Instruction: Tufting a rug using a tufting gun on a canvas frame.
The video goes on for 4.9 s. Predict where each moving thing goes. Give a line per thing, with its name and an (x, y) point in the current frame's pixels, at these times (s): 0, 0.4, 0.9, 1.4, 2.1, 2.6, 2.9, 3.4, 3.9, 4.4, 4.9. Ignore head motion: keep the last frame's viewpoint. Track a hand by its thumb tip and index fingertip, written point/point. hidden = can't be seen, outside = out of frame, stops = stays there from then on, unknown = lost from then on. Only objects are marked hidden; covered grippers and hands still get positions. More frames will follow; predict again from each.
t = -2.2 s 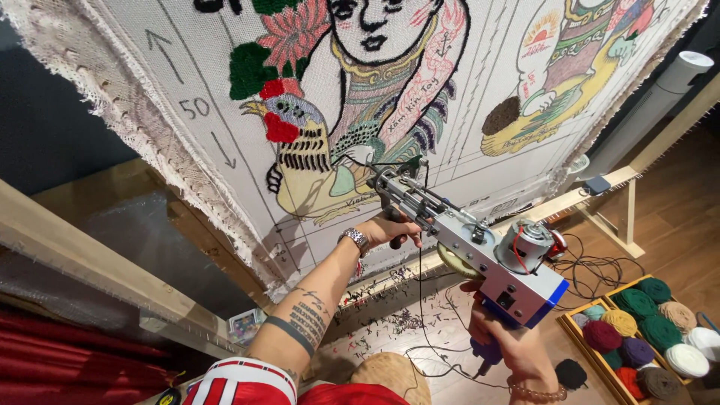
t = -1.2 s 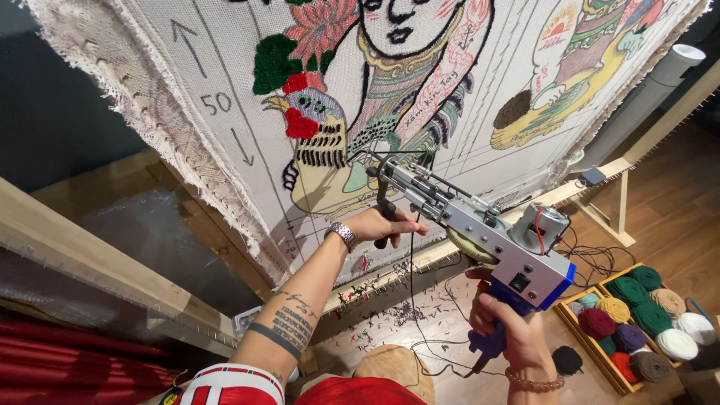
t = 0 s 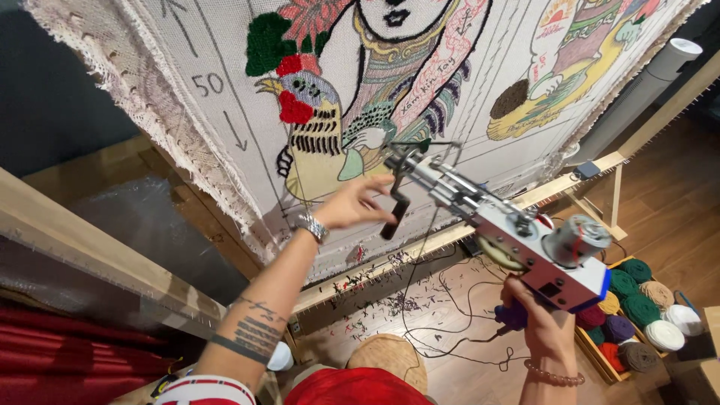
silver and blue tufting gun: (503, 231) (529, 236) (535, 238) (525, 238) (504, 233) (479, 233) (469, 220) (460, 214) (457, 209) (450, 202) (423, 186)
left hand: (394, 221)/(395, 177) (356, 131)/(338, 145) (359, 122)/(333, 143) (357, 135)/(337, 145) (402, 211)/(395, 185) (420, 218)/(417, 222) (412, 210)/(404, 212) (402, 207)/(398, 207) (400, 208)/(396, 208) (389, 204)/(388, 203) (358, 171)/(349, 188)
right hand: (509, 282)/(515, 294) (533, 285)/(531, 294) (537, 289)/(547, 293) (530, 291)/(534, 290) (513, 281)/(516, 276) (481, 284)/(493, 277) (469, 273)/(473, 274) (458, 262)/(459, 265) (457, 259)/(456, 263) (444, 250)/(441, 253) (404, 232)/(396, 226)

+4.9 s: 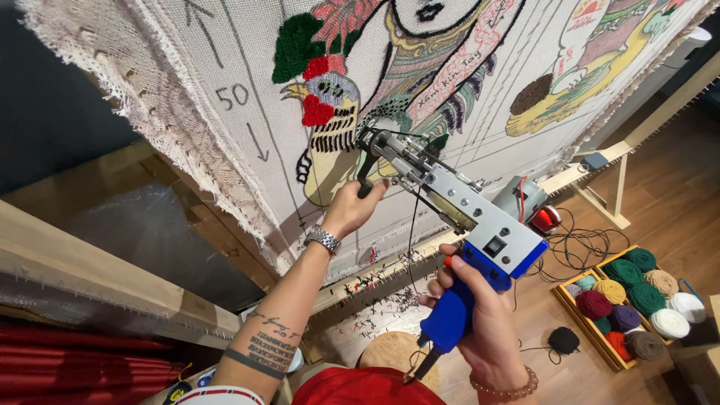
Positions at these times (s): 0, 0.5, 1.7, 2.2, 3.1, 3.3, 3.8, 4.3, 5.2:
silver and blue tufting gun: (465, 202) (451, 197) (454, 189) (465, 184) (518, 220) (536, 219) (598, 225) (583, 244) (538, 238)
left hand: (387, 184)/(376, 201) (373, 170)/(346, 175) (373, 161)/(352, 164) (374, 157)/(354, 182) (454, 212)/(439, 185) (467, 209)/(458, 201) (523, 217)/(494, 218) (507, 238)/(498, 245) (466, 244)/(464, 243)
right hand: (453, 259)/(441, 250) (431, 253)/(428, 247) (431, 243)/(430, 233) (446, 231)/(448, 228) (528, 294)/(514, 282) (557, 296)/(539, 278) (625, 299)/(597, 276) (617, 298)/(609, 303) (558, 288)/(571, 285)

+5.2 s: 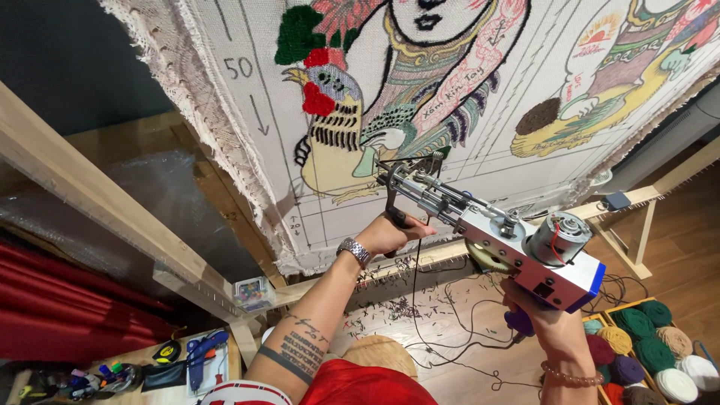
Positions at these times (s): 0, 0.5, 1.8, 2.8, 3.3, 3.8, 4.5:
silver and blue tufting gun: (497, 237) (478, 234) (453, 220) (422, 202) (423, 200) (417, 194) (419, 191)
left hand: (430, 233)/(432, 234) (422, 215)/(416, 214) (407, 196)/(406, 199) (367, 176)/(364, 180) (366, 164)/(385, 169) (365, 162)/(387, 162) (361, 163)/(384, 171)
right hand: (507, 287)/(521, 286) (481, 289)/(494, 291) (456, 267)/(479, 250) (453, 250)/(452, 212) (450, 239)/(449, 207) (450, 227)/(444, 200) (453, 240)/(442, 208)

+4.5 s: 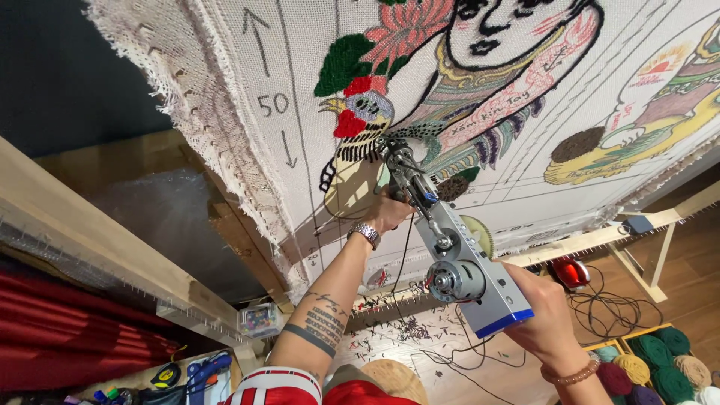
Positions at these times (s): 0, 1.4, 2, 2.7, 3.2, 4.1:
silver and blue tufting gun: (452, 234) (596, 298) (610, 308) (601, 333) (566, 325) (568, 347)
left hand: (382, 193)/(407, 202) (460, 251)/(452, 219) (403, 187)/(408, 167) (428, 187)/(412, 171) (478, 299)/(461, 271) (477, 322)/(465, 320)
right hand: (503, 305)/(490, 267) (595, 350)/(601, 375) (604, 366)/(618, 382) (597, 391)/outside (581, 393)/(584, 384) outside/(557, 386)

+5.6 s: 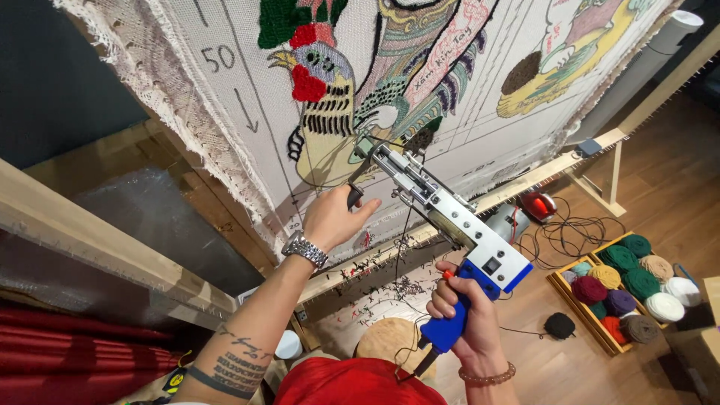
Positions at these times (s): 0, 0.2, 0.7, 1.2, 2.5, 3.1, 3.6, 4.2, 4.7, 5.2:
silver and blue tufting gun: (456, 219) (453, 217) (447, 213) (451, 212) (454, 222) (448, 229) (439, 231) (446, 222) (460, 217) (458, 216)
left hand: (379, 201)/(352, 214) (375, 199)/(346, 212) (373, 199)/(343, 211) (373, 195)/(346, 210) (376, 195)/(346, 210) (384, 197)/(378, 215) (367, 189)/(372, 193) (382, 192)/(383, 197) (392, 187)/(378, 212) (389, 183)/(377, 205)
right hand: (449, 279)/(438, 267) (448, 278)/(436, 264) (443, 275)/(433, 263) (444, 276)/(433, 261) (445, 279)/(436, 265) (478, 285)/(493, 275) (485, 277)/(486, 237) (472, 277)/(475, 250) (464, 283)/(454, 271) (455, 281)/(442, 262)

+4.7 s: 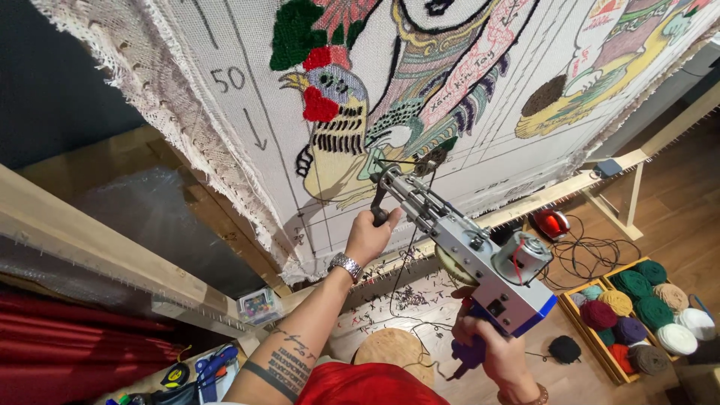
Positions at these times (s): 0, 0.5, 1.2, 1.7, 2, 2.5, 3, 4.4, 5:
silver and blue tufting gun: (467, 247) (465, 248) (458, 234) (430, 212) (424, 203) (429, 199) (436, 195) (452, 183) (514, 238)
left hand: (399, 209)/(382, 234) (396, 205)/(382, 227) (390, 198)/(377, 217) (367, 174)/(343, 179) (362, 173)/(336, 188) (361, 169)/(343, 176) (365, 165)/(346, 163) (367, 155)/(351, 161) (448, 207)/(433, 202)
right hand: (466, 319)/(456, 304) (456, 318)/(444, 295) (446, 307)/(434, 281) (409, 259)/(404, 246) (401, 259)/(396, 247) (406, 252)/(403, 247) (414, 247)/(408, 236) (437, 225)/(435, 216) (508, 309)/(493, 285)

